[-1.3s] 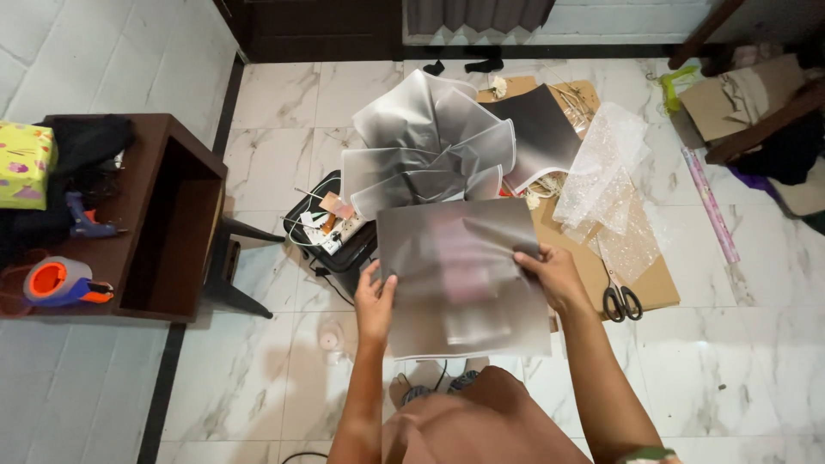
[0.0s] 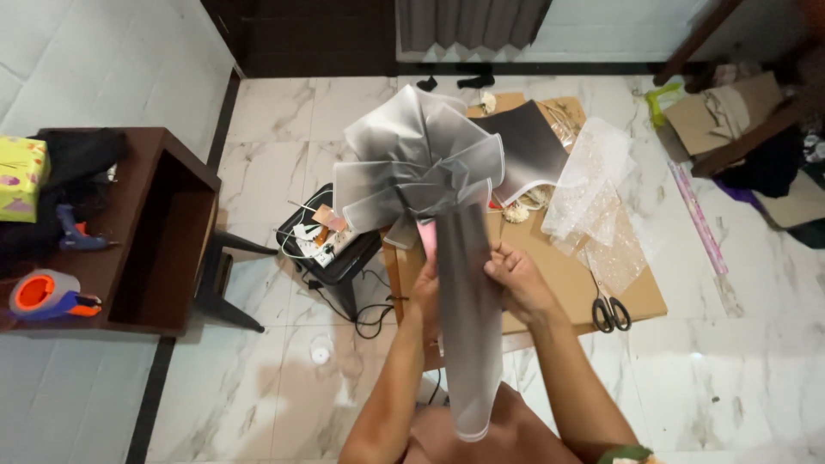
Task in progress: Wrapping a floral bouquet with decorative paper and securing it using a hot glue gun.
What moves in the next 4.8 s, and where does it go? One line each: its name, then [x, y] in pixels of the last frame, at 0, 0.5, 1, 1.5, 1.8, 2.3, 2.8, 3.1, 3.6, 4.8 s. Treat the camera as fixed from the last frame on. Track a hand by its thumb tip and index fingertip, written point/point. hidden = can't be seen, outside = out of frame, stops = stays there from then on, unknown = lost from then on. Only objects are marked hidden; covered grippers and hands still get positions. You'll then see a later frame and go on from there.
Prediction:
translucent black-to-white gradient wrapping sheet: [469, 309] [464, 321] [465, 306] [475, 321] [476, 318] [484, 318] [493, 323] [494, 318] [491, 320] [510, 308]
left hand: [450, 265]/[452, 247] [446, 284]/[453, 280] [432, 276]/[432, 274] [456, 297]/[454, 296] [454, 293]/[455, 290] [469, 295]/[464, 286] [478, 302]/[473, 284] [485, 301]/[462, 278] [486, 297]/[465, 276] [478, 275]/[484, 270]
right hand: [484, 267]/[473, 249] [496, 264]/[492, 257] [479, 315]/[482, 282] [501, 300]/[501, 290] [501, 300]/[501, 292] [505, 305]/[505, 289] [504, 309]/[506, 291] [514, 306]/[511, 291] [510, 304]/[508, 295] [542, 267]/[557, 235]

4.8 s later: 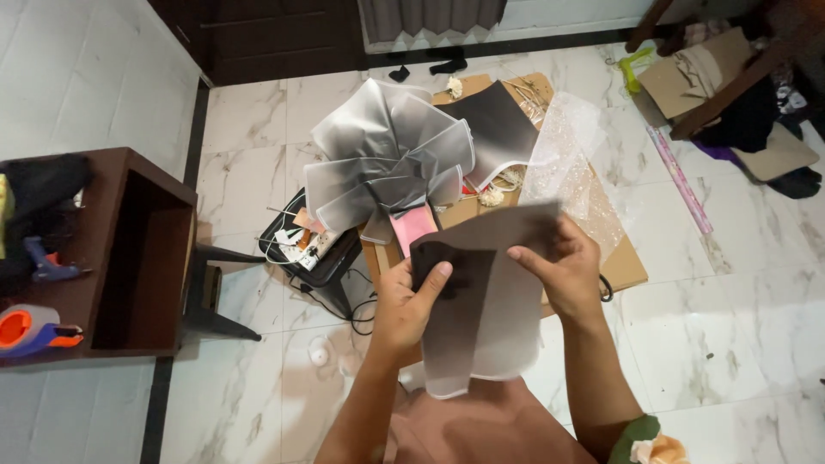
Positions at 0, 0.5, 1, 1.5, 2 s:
translucent black-to-white gradient wrapping sheet: [482, 296] [457, 294] [464, 294] [460, 286] [466, 293]
left hand: [446, 266]/[453, 261] [443, 261]/[450, 248] [450, 257]/[446, 234] [461, 264]/[450, 243] [449, 265]/[449, 257]
right hand: [511, 253]/[525, 219] [487, 264]/[473, 234] [500, 286]/[514, 208] [487, 258]/[489, 252] [491, 257]/[486, 249]

